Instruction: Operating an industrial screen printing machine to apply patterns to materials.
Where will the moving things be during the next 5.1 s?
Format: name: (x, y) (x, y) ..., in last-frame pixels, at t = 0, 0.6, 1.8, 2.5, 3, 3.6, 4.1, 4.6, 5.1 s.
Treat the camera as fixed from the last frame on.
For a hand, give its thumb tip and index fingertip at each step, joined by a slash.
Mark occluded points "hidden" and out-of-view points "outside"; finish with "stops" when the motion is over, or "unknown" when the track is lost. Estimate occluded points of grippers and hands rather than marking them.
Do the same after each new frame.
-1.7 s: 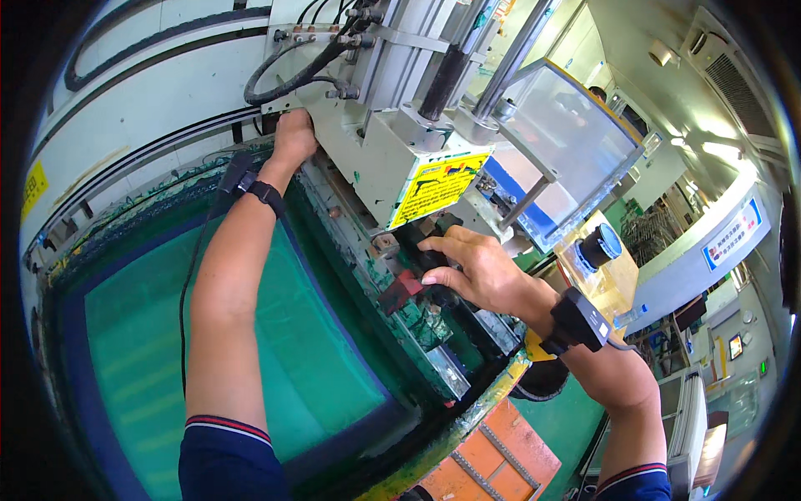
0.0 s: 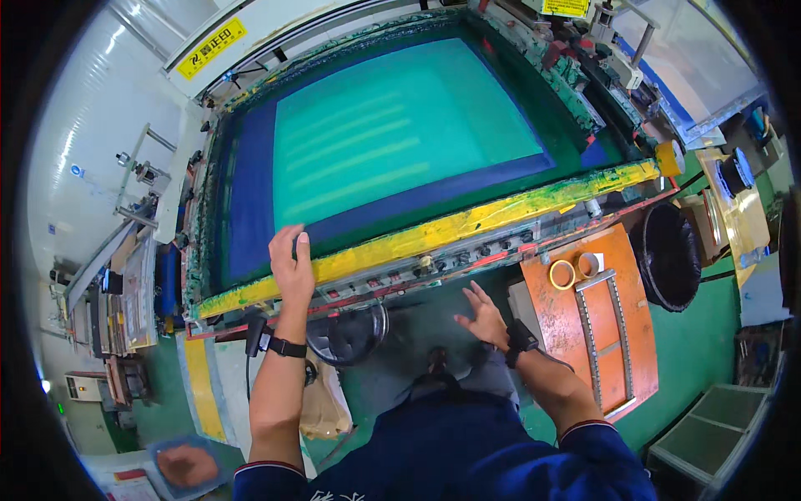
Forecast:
left hand: (303, 236)/(299, 227) (308, 236)/(309, 230) (307, 238)/(311, 233) (307, 241)/(311, 237) (311, 237)/(314, 232) (301, 242)/(305, 239) (304, 240)/(307, 235) (346, 196)/(346, 188) (476, 39)/(472, 56)
right hand: (458, 318)/(467, 289) (446, 309)/(457, 279) (443, 307)/(454, 278) (446, 312)/(454, 286) (446, 326)/(448, 297) (427, 317)/(426, 290) (434, 320)/(437, 296) (566, 282)/(565, 276) (537, 54)/(533, 42)

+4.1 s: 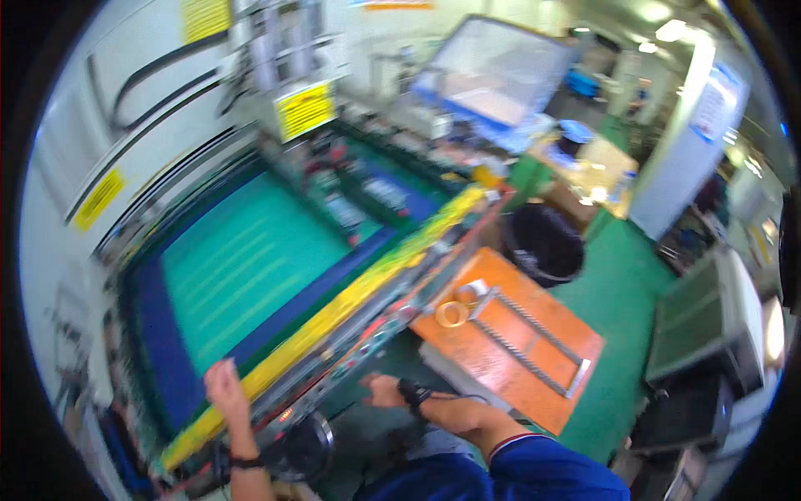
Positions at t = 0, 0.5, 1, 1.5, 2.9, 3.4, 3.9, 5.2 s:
left hand: (229, 367)/(229, 363) (248, 318)/(246, 311) (309, 156)/(310, 171) (302, 152)/(300, 171) (271, 154)/(270, 168) (276, 128)/(271, 126) (270, 123)/(269, 119) (271, 122)/(268, 117)
right hand: (368, 402)/(360, 382) (452, 314)/(450, 310) (355, 151)/(351, 142) (305, 169)/(311, 165) (368, 150)/(364, 137) (453, 198)/(454, 189) (472, 223)/(476, 220) (470, 209)/(472, 209)

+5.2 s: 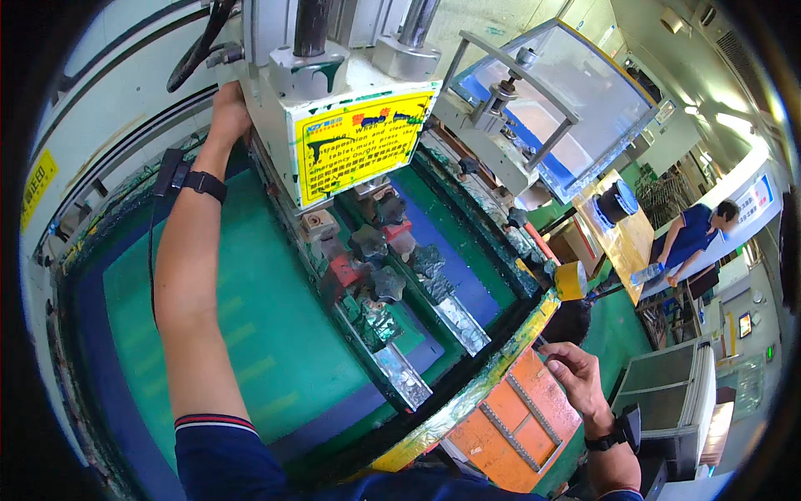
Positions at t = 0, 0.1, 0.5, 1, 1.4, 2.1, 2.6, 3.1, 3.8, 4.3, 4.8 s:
red clamp with black star knob: (393, 222) (393, 222) (393, 222) (381, 201) (368, 200) (366, 199) (365, 206) (361, 205) (390, 211) (386, 217) (372, 210)
left hand: (263, 97)/(260, 86) (261, 95)/(258, 84) (222, 166)/(224, 168) (383, 211)/(369, 193) (387, 207)/(349, 211) (378, 206)/(331, 221) (381, 213)/(357, 191) (375, 200)/(332, 199) (381, 216)/(376, 188) (392, 220)/(380, 202) (371, 223)/(351, 202)
right hand: (549, 364)/(545, 353) (552, 357)/(548, 346) (463, 247)/(461, 223) (373, 227)/(382, 193) (376, 220)/(377, 195) (374, 228)/(366, 205) (464, 202)/(454, 186) (478, 203)/(471, 188) (490, 198)/(486, 187) (445, 172)/(444, 163) (352, 119)/(354, 122)

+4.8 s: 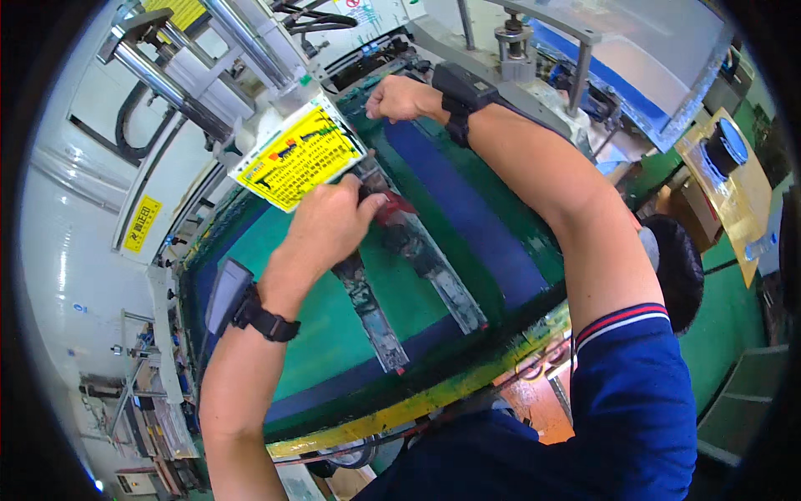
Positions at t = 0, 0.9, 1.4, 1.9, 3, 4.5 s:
left hand: (372, 211)/(357, 195) (400, 223)/(381, 195) (409, 215)/(388, 194) (410, 210)/(390, 192) (408, 203)/(393, 193) (413, 205)/(398, 192)
right hand: (369, 115)/(377, 115) (345, 105)/(335, 101) unknown

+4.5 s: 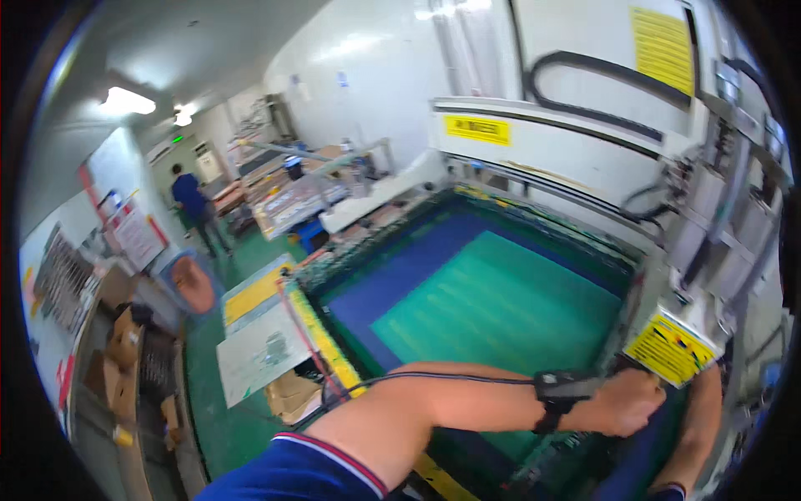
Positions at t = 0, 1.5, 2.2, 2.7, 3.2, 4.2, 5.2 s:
ink-stained metal squeegee bar: (599, 468) (599, 468) (599, 468) (599, 468) (599, 468) (611, 473) (616, 431)
left hand: (641, 418)/(647, 402) (367, 352)/(374, 337) (368, 353)/(374, 346) (367, 353)/(373, 348) (366, 354)/(370, 348) (364, 355)/(368, 348) (642, 383)/(648, 382)

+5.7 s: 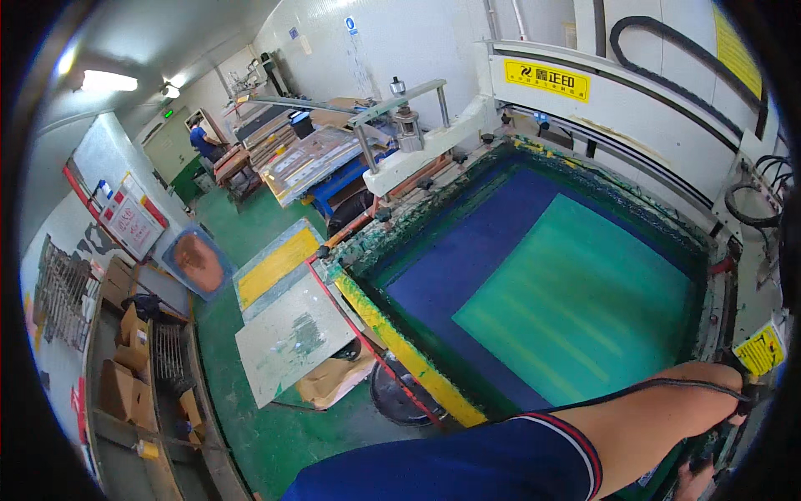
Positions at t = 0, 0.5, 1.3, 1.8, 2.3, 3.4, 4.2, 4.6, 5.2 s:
ink-stained metal squeegee bar: (701, 457) (693, 441) (690, 471) (682, 473) (677, 487) hidden hidden hidden hidden
right hand: (688, 466)/(705, 451) (665, 449)/(683, 447) (670, 472)/(682, 477) (659, 484)/(668, 491) (652, 499)/outside unknown

